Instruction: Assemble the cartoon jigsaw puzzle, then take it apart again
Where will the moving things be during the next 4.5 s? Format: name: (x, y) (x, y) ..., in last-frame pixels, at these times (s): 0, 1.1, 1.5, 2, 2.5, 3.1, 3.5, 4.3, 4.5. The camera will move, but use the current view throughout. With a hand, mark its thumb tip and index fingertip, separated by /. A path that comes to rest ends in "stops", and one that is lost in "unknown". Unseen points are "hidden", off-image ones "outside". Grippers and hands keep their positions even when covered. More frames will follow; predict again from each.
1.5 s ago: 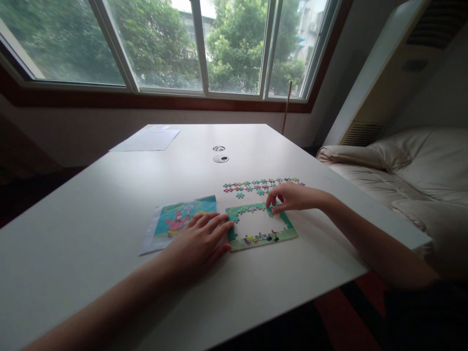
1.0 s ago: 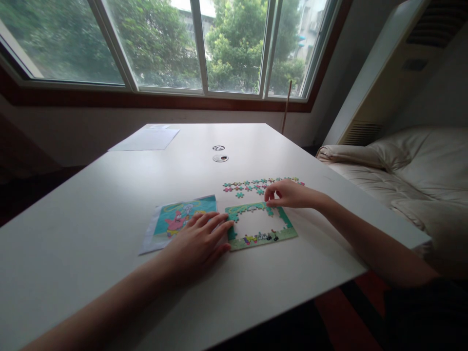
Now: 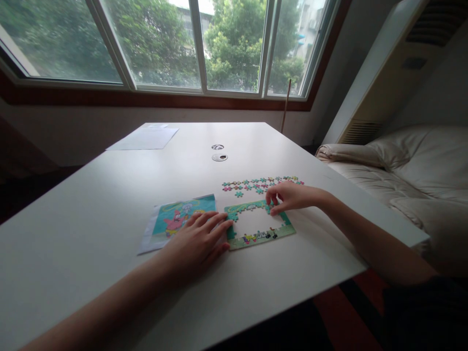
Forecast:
right hand: (273, 216)/(270, 208) (273, 214)/(269, 208) (276, 211)/(272, 206) (290, 220)/(276, 201) (292, 221)/(277, 202) (292, 222)/(277, 202) (288, 208)/(282, 198) (293, 183)/(292, 183) (299, 175)/(298, 177)

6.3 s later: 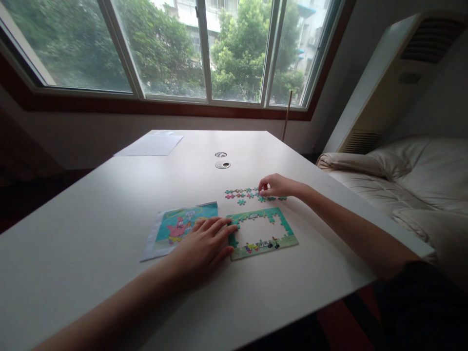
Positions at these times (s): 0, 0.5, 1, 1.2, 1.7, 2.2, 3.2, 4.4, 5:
pink and teal jigsaw piece: (261, 194) (260, 193) (247, 225) (244, 228) (244, 234) (241, 234) stops
left hand: (231, 247)/(239, 229) (231, 247)/(239, 230) (231, 247)/(239, 229) (231, 247)/(238, 229) (230, 246)/(235, 232) (229, 247)/(235, 232) (230, 248)/(240, 234) (227, 252)/(235, 237) (226, 263)/(235, 250)
right hand: (262, 195)/(259, 193) (260, 196)/(260, 193) (250, 225)/(253, 224) (247, 228)/(250, 226) (248, 238)/(250, 231) (244, 239)/(243, 231) (242, 236)/(242, 230) (287, 224)/(279, 210) (287, 224)/(279, 209)

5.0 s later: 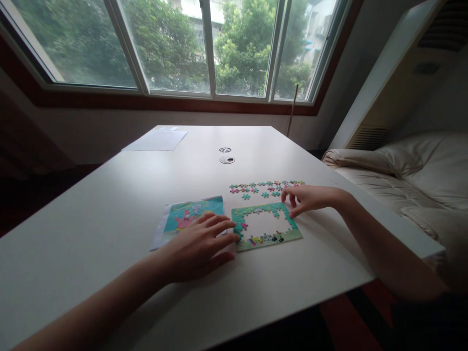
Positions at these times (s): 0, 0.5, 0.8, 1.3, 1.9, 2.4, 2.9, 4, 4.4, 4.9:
left hand: (231, 254)/(240, 242) (234, 265)/(244, 247) (235, 267)/(245, 247) stops
right hand: (291, 218)/(283, 204) (292, 219)/(283, 204) (292, 218)/(283, 204) (291, 207)/(286, 201) (315, 186)/(309, 187) (304, 187)/(300, 186) (285, 191)/(280, 192) (278, 199)/(276, 196) stops

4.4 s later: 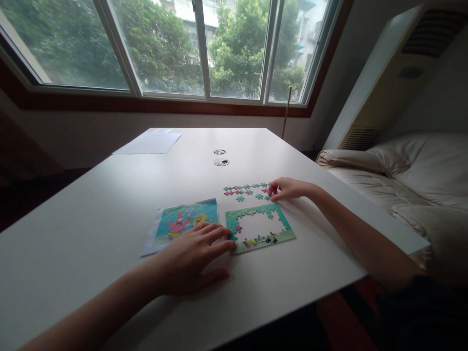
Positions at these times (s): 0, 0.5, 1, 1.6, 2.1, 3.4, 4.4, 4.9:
pink patterned jigsaw piece: (270, 191) (268, 190) (252, 202) (238, 236) stops
teal jigsaw piece: (260, 196) (260, 196) (260, 196) (260, 196) (260, 196) (260, 196) (261, 197) (278, 205)
left hand: (227, 273)/(238, 251) (227, 273)/(238, 251) (227, 273)/(235, 255) (227, 275)/(236, 256) (227, 274)/(236, 255) (233, 281)/(245, 245) (226, 256)/(234, 233) (226, 256)/(235, 233)
right hand: (273, 201)/(270, 198) (273, 201)/(269, 196) (255, 203)/(252, 202) (240, 232)/(236, 233) (238, 234)/(235, 233) (294, 237)/(278, 209) (264, 202)/(261, 198) (280, 206)/(278, 204)

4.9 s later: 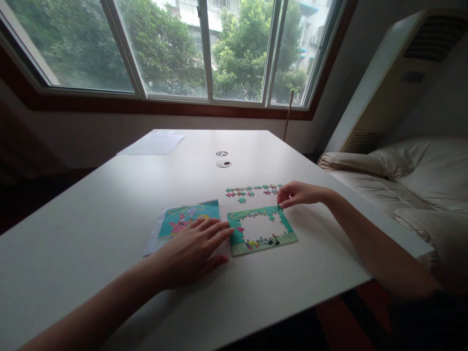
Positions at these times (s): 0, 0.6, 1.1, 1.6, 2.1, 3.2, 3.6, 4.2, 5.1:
teal jigsaw piece: (279, 207) (276, 213) stops
right hand: (282, 209)/(280, 206) (278, 215)/(277, 212) (278, 216)/(278, 212) (273, 215)/(278, 210) (284, 209)/(284, 208) (277, 214)/(283, 211) (278, 214)/(283, 212) (259, 199)/(256, 201) (245, 197)/(238, 198)

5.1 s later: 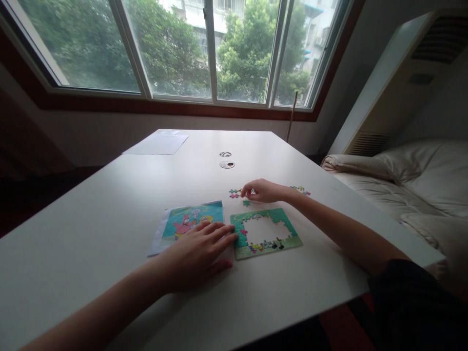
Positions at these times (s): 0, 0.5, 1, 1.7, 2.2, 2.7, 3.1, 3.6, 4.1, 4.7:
teal jigsaw piece: (246, 203) (246, 203) (246, 204) (268, 219) stops
right hand: (249, 198)/(242, 200) (248, 205)/(245, 202) (248, 210)/(248, 203) (271, 218)/(268, 216) (270, 216)/(269, 214) (272, 217)/(270, 214) (272, 217)/(270, 216) (301, 230)/(285, 210) (301, 223)/(290, 207) (299, 186)/(298, 186)

